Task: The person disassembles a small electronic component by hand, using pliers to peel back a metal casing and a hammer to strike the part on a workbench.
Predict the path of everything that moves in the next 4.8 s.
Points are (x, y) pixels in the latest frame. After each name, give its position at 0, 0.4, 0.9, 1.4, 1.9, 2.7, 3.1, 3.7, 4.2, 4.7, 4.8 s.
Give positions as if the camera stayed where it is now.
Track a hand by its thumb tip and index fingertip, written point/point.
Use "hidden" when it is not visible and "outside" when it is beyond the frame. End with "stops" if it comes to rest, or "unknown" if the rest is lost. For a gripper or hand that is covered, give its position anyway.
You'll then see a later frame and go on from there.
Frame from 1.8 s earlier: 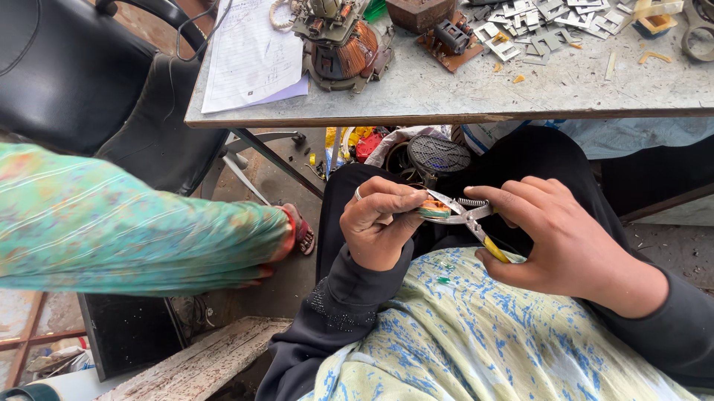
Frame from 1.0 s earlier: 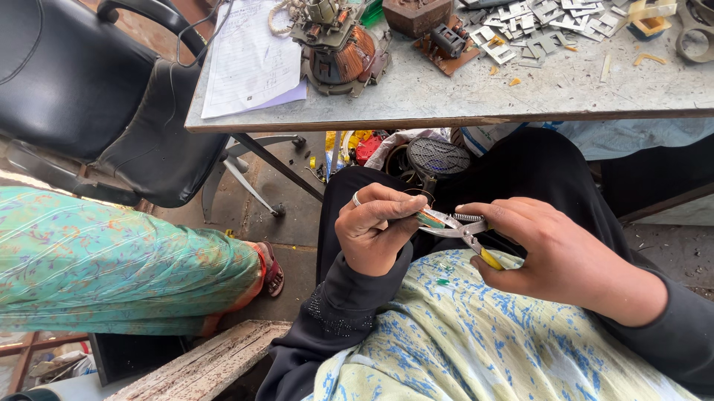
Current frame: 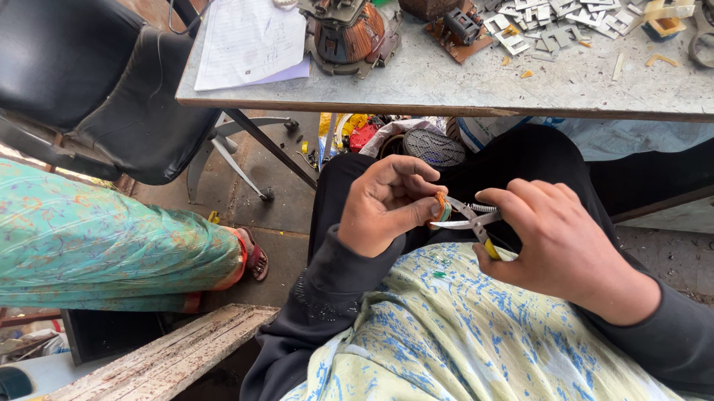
pliers with red and yellow handles: (479, 226) (484, 232) (481, 235) (479, 234) (484, 230) (480, 220) (474, 199) (470, 205) stops
small copper coil with green tape: (442, 207) (438, 227) (446, 217) (443, 220) (438, 228) (454, 235) (440, 215) (430, 194) stops
left hand: (433, 204)/(431, 175) (437, 220)/(444, 188) (438, 214)/(450, 183) (440, 221)/(455, 182) (439, 224)/(456, 181) (457, 229)/(473, 203) (441, 200)/(452, 179) (429, 190)/(423, 183) (429, 187)/(418, 180) stops
right hand: (481, 250)/(483, 196) (486, 257)/(489, 214) (485, 265)/(483, 206) (484, 262)/(485, 211) (487, 257)/(492, 219) (483, 262)/(478, 204) (495, 249)/(474, 178) (490, 236)/(478, 172) (486, 240)/(479, 171) stops

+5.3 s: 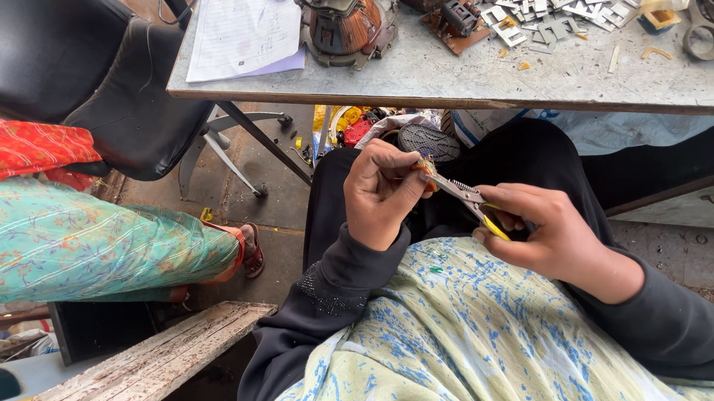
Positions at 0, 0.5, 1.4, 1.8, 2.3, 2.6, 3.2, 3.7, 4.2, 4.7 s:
pliers with red and yellow handles: (470, 198) (493, 170) (625, 73) (610, 74) stops
small copper coil with green tape: (426, 170) (431, 162) (446, 82) (446, 81) (457, 84) (464, 84) (461, 87) (464, 83) (460, 80) (466, 91)
claw hammer: hidden hidden outside outside outside (581, 110) (636, 65) (523, 113) (557, 125) (579, 101)
left hand: (422, 174)/(413, 165) (425, 170)/(423, 142) (439, 92)/(446, 77) (438, 88)/(443, 59) (452, 94)/(447, 79) (458, 96)/(452, 81) (453, 101)/(446, 87) (454, 94)/(449, 79) stops
right hand: (484, 236)/(474, 193) (504, 211)/(495, 161) (603, 87)/(652, 48) outside outside (594, 173)/(615, 97) (575, 148)/(607, 76) (548, 154)/(566, 87) (550, 165)/(564, 100) (557, 162)/(572, 99)

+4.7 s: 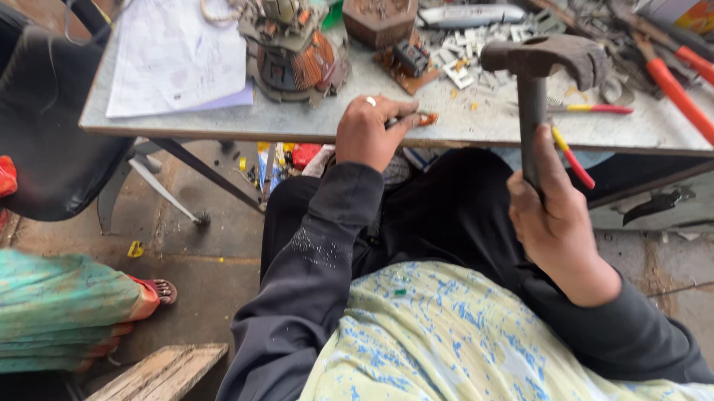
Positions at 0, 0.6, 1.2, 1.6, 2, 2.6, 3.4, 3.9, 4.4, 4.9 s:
claw hammer: (533, 139) (503, 160) (501, 163) (508, 165) (518, 158) (572, 132) (493, 147) (515, 145) (557, 131) (644, 84)
left hand: (416, 119)/(412, 105) (409, 108)/(409, 92) (426, 116)/(430, 83) (425, 121)/(424, 103) (432, 121)/(425, 107) (428, 120)/(418, 102) (426, 123)/(421, 110) (417, 125)/(415, 117) (412, 130)/(409, 107) (408, 128)/(410, 105)
right hand: (512, 190)/(523, 134) (492, 191)/(497, 136) (493, 197)/(497, 139) (502, 198)/(507, 141) (519, 195)/(527, 137) (517, 190)/(509, 148) (510, 187)/(504, 134) (508, 185)/(513, 130) (549, 172)/(573, 114) (644, 132)/(660, 104)

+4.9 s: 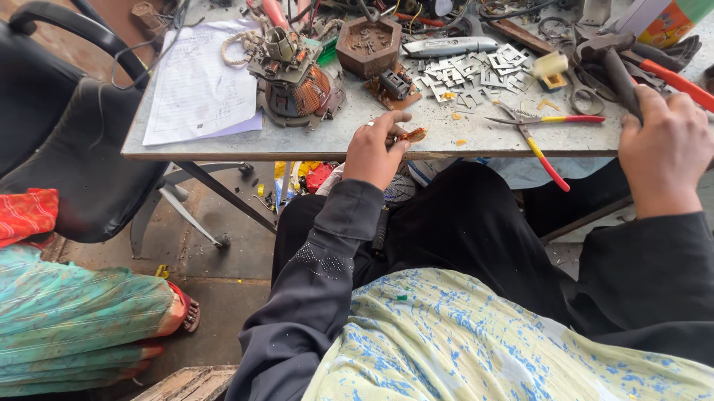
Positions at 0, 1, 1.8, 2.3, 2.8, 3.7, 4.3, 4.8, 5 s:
small copper coil with green tape: (414, 135) (342, 18) outside hidden hidden hidden hidden hidden hidden
claw hammer: (626, 89) (641, 113) stops
cream plastic bobbin: (549, 65) (549, 65) (549, 65) (549, 65) (539, 59) (522, 48) (507, 63) (389, 237) hidden
yellow bobbin with blue tape: (552, 80) (552, 80) (552, 80) (552, 80) (552, 80) (568, 83) (559, 81) (550, 74) (553, 78)
left hand: (406, 145)/(407, 125) (339, 32)/(336, 4) outside (527, 9)/outside (534, 52)/(540, 36) (508, 52)/(517, 42) (497, 64)/(506, 49) (383, 244)/(385, 234) (386, 213)/(380, 201)
right hand: (633, 133)/(644, 105) (548, 117)/(553, 111) (546, 105)/(550, 95) (551, 103)/(553, 89) (539, 119)/(552, 105) (572, 98)/(573, 79) (564, 98)/(565, 84) (562, 102)/(559, 86) (562, 104)/(560, 85)

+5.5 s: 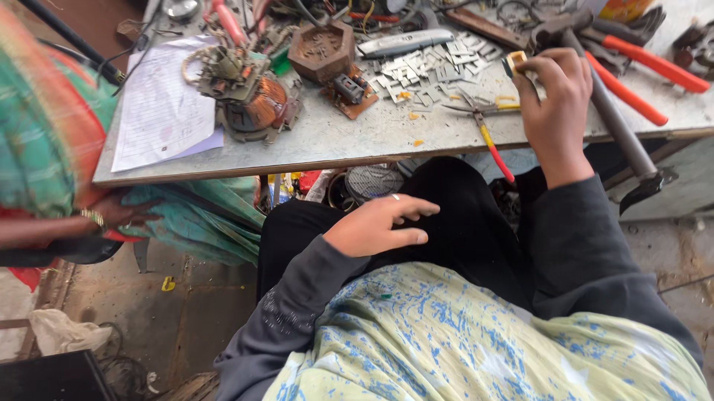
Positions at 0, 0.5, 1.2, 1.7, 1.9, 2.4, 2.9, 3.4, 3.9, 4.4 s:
pliers with red and yellow handles: (481, 115) (481, 115) (481, 115) (383, 214) (370, 221) (371, 223) (375, 222) (379, 225) stops
yellow bobbin with blue tape: (515, 63) (400, 186) (331, 193) (337, 208) (341, 212) (336, 210) (336, 207) (337, 211) (339, 208) (331, 204)
left hand: (422, 239)/(434, 205) (389, 194)/(386, 169) (323, 198)/(328, 178) (325, 219)/(328, 193) (332, 221)/(333, 196) (329, 219)/(329, 199) (330, 220)/(327, 195) (345, 228)/(329, 201) (343, 221)/(337, 194) (320, 213)/(324, 187)
right hand: (517, 83)/(519, 75) (416, 196)/(406, 181) (488, 167)/(509, 102) (410, 236)/(393, 186) (396, 244)/(375, 193) (401, 249)/(378, 205) (399, 252)/(377, 205) (403, 254)/(383, 213) (402, 262)/(381, 238) (403, 262)/(383, 221)

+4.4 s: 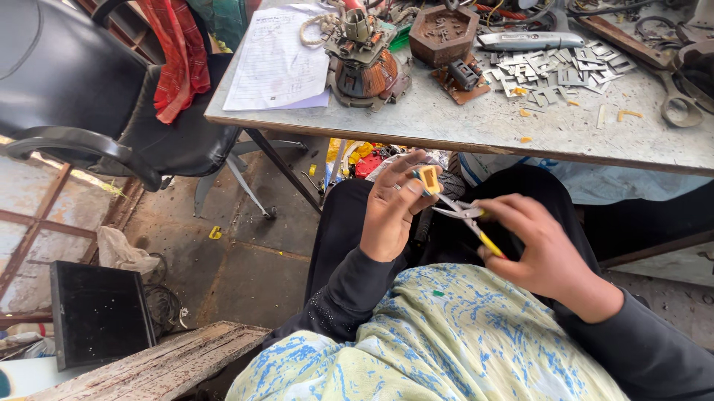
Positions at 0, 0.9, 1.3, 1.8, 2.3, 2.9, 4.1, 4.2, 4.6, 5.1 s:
pliers with red and yellow handles: (469, 218) (478, 211) (487, 209) (484, 206) (493, 202) (485, 212) (492, 203) stops
yellow bobbin with blue tape: (428, 179) (446, 196) (446, 188) (442, 189) (445, 189) (438, 197) (441, 202) (446, 206) (431, 185) (444, 195)
left hand: (417, 185)/(425, 160) (429, 197)/(447, 178) (429, 190)/(444, 170) (426, 193)/(444, 172) (424, 189)/(449, 172) (417, 184)/(446, 179) (427, 196)/(450, 180) (429, 195)/(454, 182) (422, 193)/(432, 166) (440, 205)/(437, 175)
right hand: (485, 255)/(475, 209) (494, 239)/(490, 190) (491, 241)/(489, 201) (499, 233)/(498, 183) (495, 243)/(491, 201) (504, 234)/(501, 185) (514, 219)/(511, 183) (514, 220)/(512, 187) (509, 232)/(511, 185) (498, 234)/(502, 190)

